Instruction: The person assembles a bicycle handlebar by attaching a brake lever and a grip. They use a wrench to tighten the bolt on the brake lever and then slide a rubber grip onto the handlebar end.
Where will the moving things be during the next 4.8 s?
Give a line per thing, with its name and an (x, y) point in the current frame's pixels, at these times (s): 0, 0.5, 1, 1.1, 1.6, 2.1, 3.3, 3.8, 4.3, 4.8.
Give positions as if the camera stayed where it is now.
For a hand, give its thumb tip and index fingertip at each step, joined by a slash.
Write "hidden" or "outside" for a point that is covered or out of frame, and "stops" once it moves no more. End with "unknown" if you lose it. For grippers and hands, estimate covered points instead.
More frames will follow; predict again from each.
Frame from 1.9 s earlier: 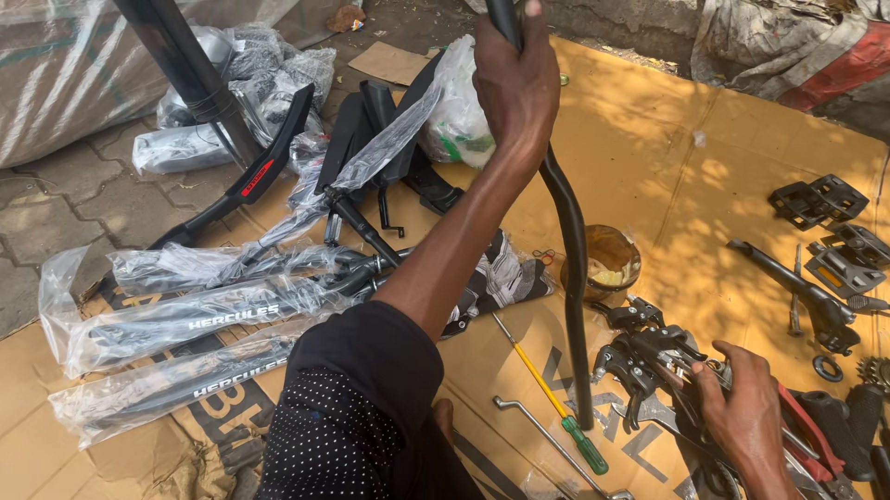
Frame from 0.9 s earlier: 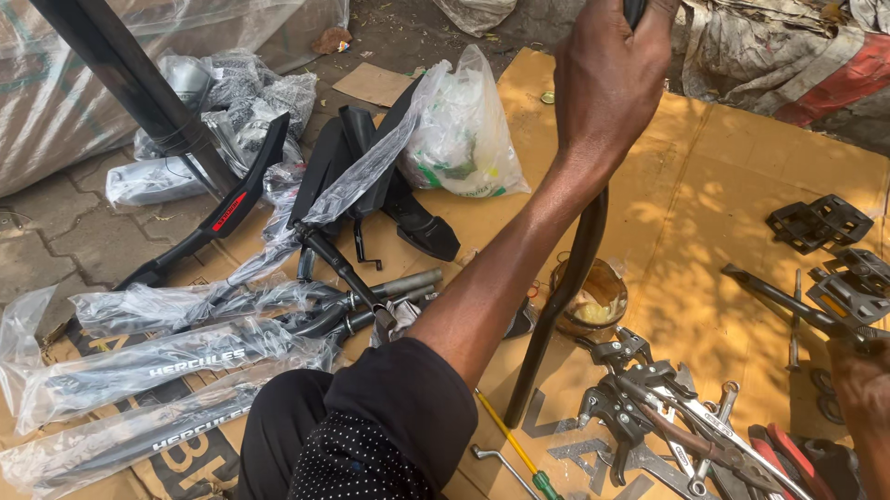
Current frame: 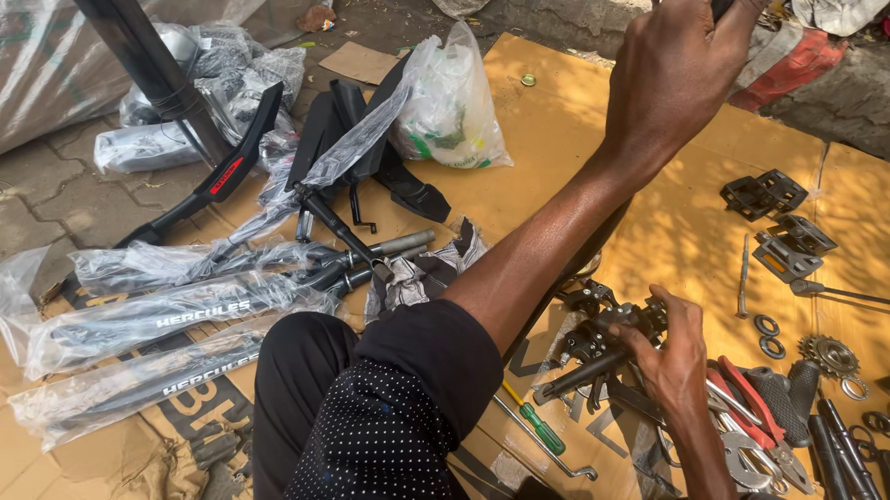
black metal handlebar: (619, 215) (629, 227) (832, 16) (852, 20) (886, 55) outside (677, 249) (622, 267) (594, 267) (600, 277)
black handlebar stem: (601, 365) (602, 399) (888, 168) outside outside outside (699, 289) (607, 309) (578, 309) (581, 317)
left hand: outside/(730, 19) outside (810, 81)/(775, 52) (829, 87)/(798, 48) (860, 119)/(833, 73) outside/(867, 83) (641, 292)/(627, 272) (573, 295)/(586, 253) (560, 290)/(545, 267) (577, 293)/(558, 273)
right hand: (616, 329)/(651, 291) (636, 361)/(646, 363) outside outside (708, 134)/(740, 113) (711, 152)/(748, 115) (682, 306)/(708, 268) (576, 304)/(636, 263) (555, 313)/(600, 267) (686, 304)/(726, 261)

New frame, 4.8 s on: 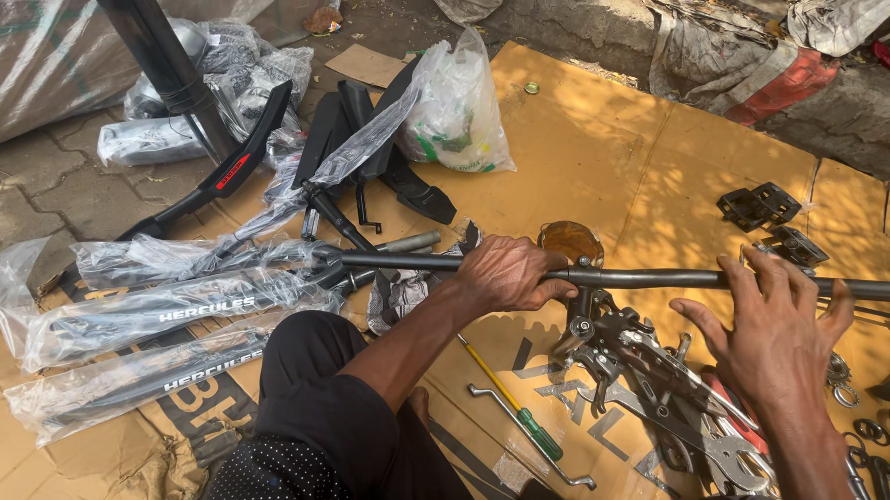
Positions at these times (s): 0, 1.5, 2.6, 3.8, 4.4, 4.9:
black metal handlebar: (598, 278) (605, 274) (590, 277) (609, 275) (636, 218) (649, 219)
black handlebar stem: (580, 317) (586, 310) (566, 318) hidden (644, 325) (658, 356)
left hand: (575, 294)/(556, 273) (601, 270)/(603, 266) (582, 281)/(575, 257) (592, 290)/(587, 259) (677, 230)/(647, 228) (664, 237)/(657, 237)
right hand: (682, 305)/(722, 264) (711, 307)/(719, 300) (694, 304)/(695, 303) (684, 306)/(699, 301) (818, 294)/(819, 290) (649, 253)/(657, 244)

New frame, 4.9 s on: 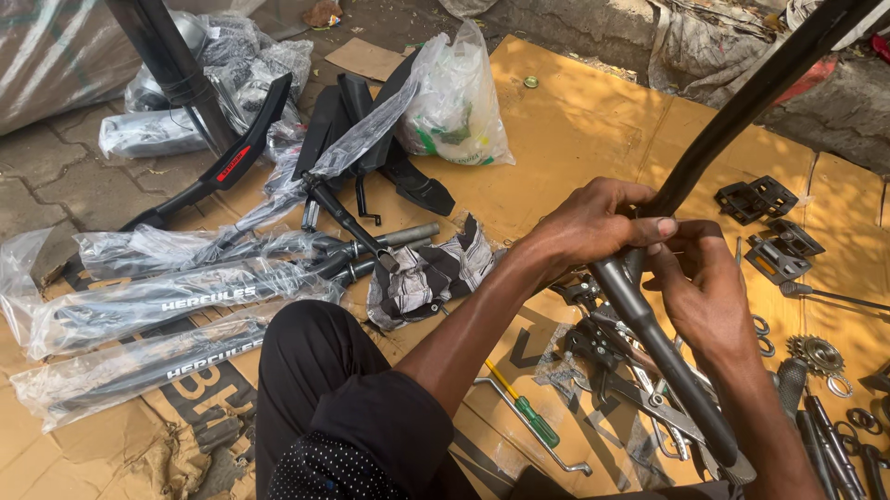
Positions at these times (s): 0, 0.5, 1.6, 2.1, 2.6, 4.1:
black metal handlebar: (654, 211) (636, 202) (607, 188) (614, 185) (601, 169) (619, 171)
black handlebar stem: (661, 347) (651, 337) (630, 319) (579, 321) (547, 304) (578, 314)
silver offset ring wrench: (528, 421) (528, 421) (528, 421) (531, 434) (616, 357) (614, 247)
left hand: (669, 228)/(661, 230) (654, 212)/(643, 217) (624, 194)/(625, 199) (626, 201)/(626, 199) (604, 184)/(600, 169) (626, 188)/(617, 173)
right hand: (653, 245)/(661, 237) (655, 218)/(642, 245) (634, 201)/(612, 226) (502, 404)/(498, 386) (631, 278)/(602, 296) (634, 232)/(612, 242)

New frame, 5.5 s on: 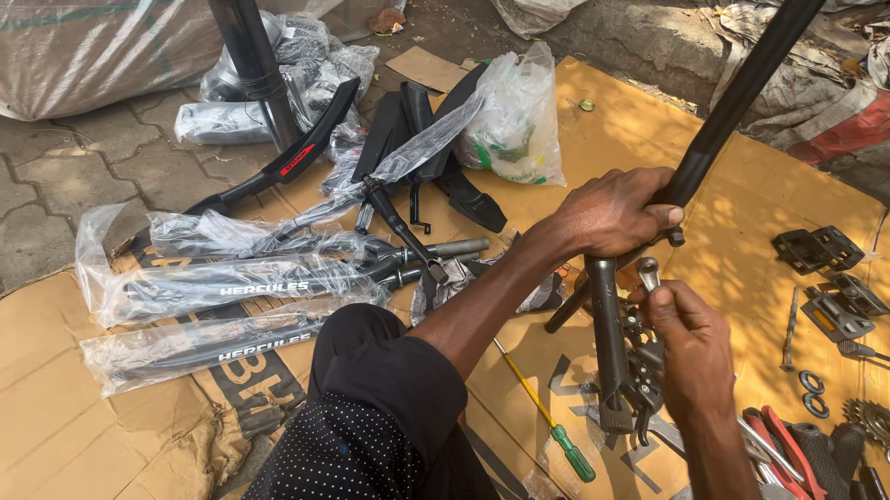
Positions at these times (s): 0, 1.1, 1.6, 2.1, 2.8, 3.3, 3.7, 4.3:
black metal handlebar: (673, 197) (669, 205) (656, 195) (660, 180) (662, 174) (651, 174) (693, 177) (667, 182)
black handlebar stem: (608, 333) (596, 344) (589, 328) (604, 292) (591, 275) (582, 280) (612, 281) (592, 285)
silver offset ring wrench: (654, 326) (780, 268) (779, 209) (594, 275) (793, 178) (757, 178) (637, 258) (784, 256)
left hand: (680, 216)/(668, 203) (677, 224)/(666, 210) (660, 215)/(652, 201) (663, 195)/(652, 187) (681, 189)/(643, 199) (668, 190)/(635, 208) (701, 198)/(663, 208) (680, 202)/(649, 215)
right hand: (655, 287)/(634, 302) (744, 281)/(738, 266) (712, 257)/(702, 242) (666, 241)/(638, 241) (714, 218)/(708, 218) (685, 233)/(704, 210) (675, 234)/(639, 254) (688, 244)/(693, 236)

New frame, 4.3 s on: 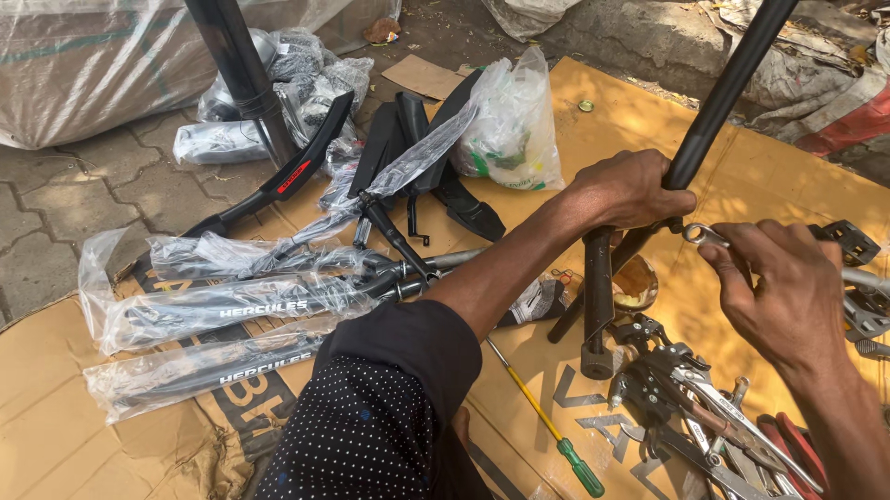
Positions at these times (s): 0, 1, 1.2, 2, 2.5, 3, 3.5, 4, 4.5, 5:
black metal handlebar: (673, 182) (666, 178) (676, 185) (671, 185) (649, 178) (638, 177) (632, 174) (640, 173) (642, 173) (601, 169)
black handlebar stem: (598, 292) (583, 296) (594, 303) (582, 294) (561, 297) (550, 302) (546, 294) (553, 293) (553, 295) (504, 295)
silver offset ring wrench: (800, 261) (703, 282) (615, 287) (785, 220) (760, 214) (737, 231) (590, 271) (767, 232) (753, 221) (693, 286)
left hand: (687, 202)/(655, 217) (685, 194)/(643, 211) (694, 201)/(651, 214) (687, 205)/(641, 216) (684, 199)/(631, 219) (659, 196)/(623, 219) (655, 190)/(615, 210) (660, 191)/(632, 212) (661, 195)/(630, 213) (633, 183)/(600, 211)
right hand: (697, 247)/(703, 238) (667, 233)/(678, 270) (683, 240)/(636, 263) (736, 256)/(705, 241) (707, 229)/(746, 226) (663, 242)/(727, 241) (653, 245)/(607, 262) (691, 245)/(702, 238) (709, 251)/(740, 235) (667, 286)/(702, 329)

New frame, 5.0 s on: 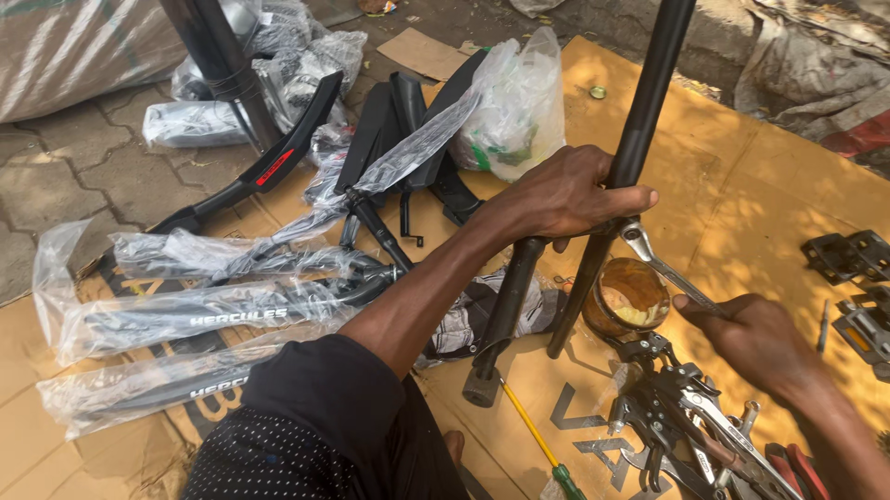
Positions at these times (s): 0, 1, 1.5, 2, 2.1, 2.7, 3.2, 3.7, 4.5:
black metal handlebar: (622, 181) (653, 196) (660, 201) (626, 178) (620, 167) (636, 183) (639, 185) (662, 192) (639, 170)
black handlebar stem: (508, 312) (527, 305) (523, 314) (494, 299) (492, 288) (492, 288) (518, 292) (541, 303) (498, 272)
silver offset ring wrench: (709, 306) (769, 323) (779, 254) (760, 262) (732, 274) (576, 298) (657, 346) (768, 229) hidden
left hand: (657, 200)/(616, 225) (677, 220)/(634, 233) (678, 227)/(634, 244) (655, 198)/(612, 222) (650, 187)/(606, 213) (666, 206)/(607, 228) (660, 215)/(624, 229) (679, 220)/(633, 233) (661, 199)/(614, 226)
right hand: (682, 304)/(716, 352) (680, 292)/(683, 284) (743, 283)/(766, 275) (800, 313)/(832, 342) (752, 312)/(774, 344) (535, 287)/(522, 333) (630, 308)/(623, 300) (707, 240)/(699, 242) unknown

